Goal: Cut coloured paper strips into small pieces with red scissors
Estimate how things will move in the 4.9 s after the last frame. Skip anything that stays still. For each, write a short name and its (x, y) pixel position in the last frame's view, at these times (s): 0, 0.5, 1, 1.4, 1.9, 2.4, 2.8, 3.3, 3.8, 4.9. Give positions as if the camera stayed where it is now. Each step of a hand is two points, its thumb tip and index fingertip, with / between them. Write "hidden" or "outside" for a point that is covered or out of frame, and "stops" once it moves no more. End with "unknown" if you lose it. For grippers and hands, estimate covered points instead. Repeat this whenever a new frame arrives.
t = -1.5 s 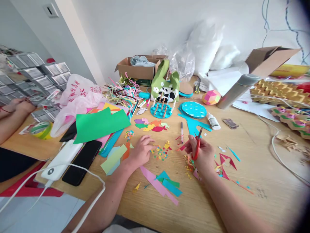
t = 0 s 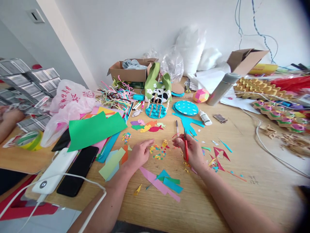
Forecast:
red scissors: (186, 147) (190, 148) (171, 149) (169, 144) (173, 138) (174, 138) (165, 151) (183, 150) (182, 152) (180, 164)
small yellow paper scrap: (165, 143) (165, 143) (165, 143) (162, 139) (165, 128) (165, 129) (158, 148) (164, 144) (169, 148) (168, 149)
left hand: (145, 149)/(155, 140) (149, 153)/(159, 141) (146, 150)/(154, 137) (145, 150)/(153, 137) (145, 150)/(153, 138) (155, 148)/(156, 139) (160, 153)/(159, 145) (164, 147)/(160, 140) (172, 153)/(168, 143) (171, 151)/(165, 143)
right hand: (177, 139)/(177, 142) (180, 140)/(179, 142) (172, 145)/(164, 142) (170, 142)/(164, 140) (172, 134)/(169, 133) (172, 136)/(170, 136) (164, 147)/(161, 146) (170, 146)/(174, 146) (170, 149)/(175, 150) (168, 162)/(172, 170)

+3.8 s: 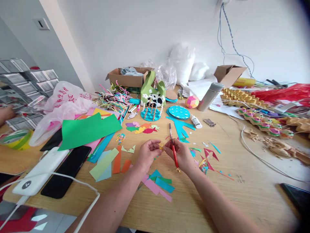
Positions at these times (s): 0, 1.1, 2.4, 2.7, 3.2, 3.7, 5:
red scissors: (173, 150) (171, 163) stops
right hand: (162, 147)/(167, 149) (160, 160)/(164, 169) stops

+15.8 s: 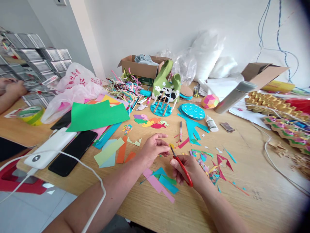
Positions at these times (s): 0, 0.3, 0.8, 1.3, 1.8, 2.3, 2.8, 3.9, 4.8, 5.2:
red scissors: (181, 165) (181, 165) (181, 165) (181, 165) (181, 165) (181, 166) (180, 165) (183, 164) (190, 159) (190, 160)
left hand: (172, 148)/(168, 137) (172, 149)/(168, 137) (171, 147)/(168, 136) (171, 148)/(168, 137) (171, 148)/(168, 137) (171, 149)/(168, 137) (171, 147)/(167, 136) (168, 145)/(164, 135) (163, 151)/(167, 145) (173, 148)/(173, 153)
right hand: (168, 161)/(174, 172) (169, 159)/(173, 171) (167, 160)/(174, 171) (168, 160)/(173, 171) (167, 161)/(174, 171) (167, 162)/(173, 172) (166, 161)/(173, 171) (168, 158)/(176, 169) (174, 152)/(180, 154) (174, 153)/(179, 153)

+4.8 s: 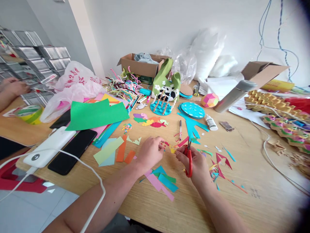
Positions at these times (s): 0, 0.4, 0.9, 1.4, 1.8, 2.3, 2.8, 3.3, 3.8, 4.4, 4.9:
red scissors: (189, 157) (189, 158) (189, 159) (179, 164) stops
small yellow paper scrap: (173, 150) (173, 150) (171, 148) (168, 141) stops
left hand: (163, 149)/(167, 144) (173, 147)/(172, 152) (174, 153)/(172, 142) (170, 145)/(167, 135) stops
right hand: (174, 151)/(180, 153) (173, 152)/(178, 152) (173, 153)/(178, 153) (166, 159)/(172, 167) (166, 159)/(173, 167) (166, 159)/(169, 166) (167, 158)/(169, 167) stops

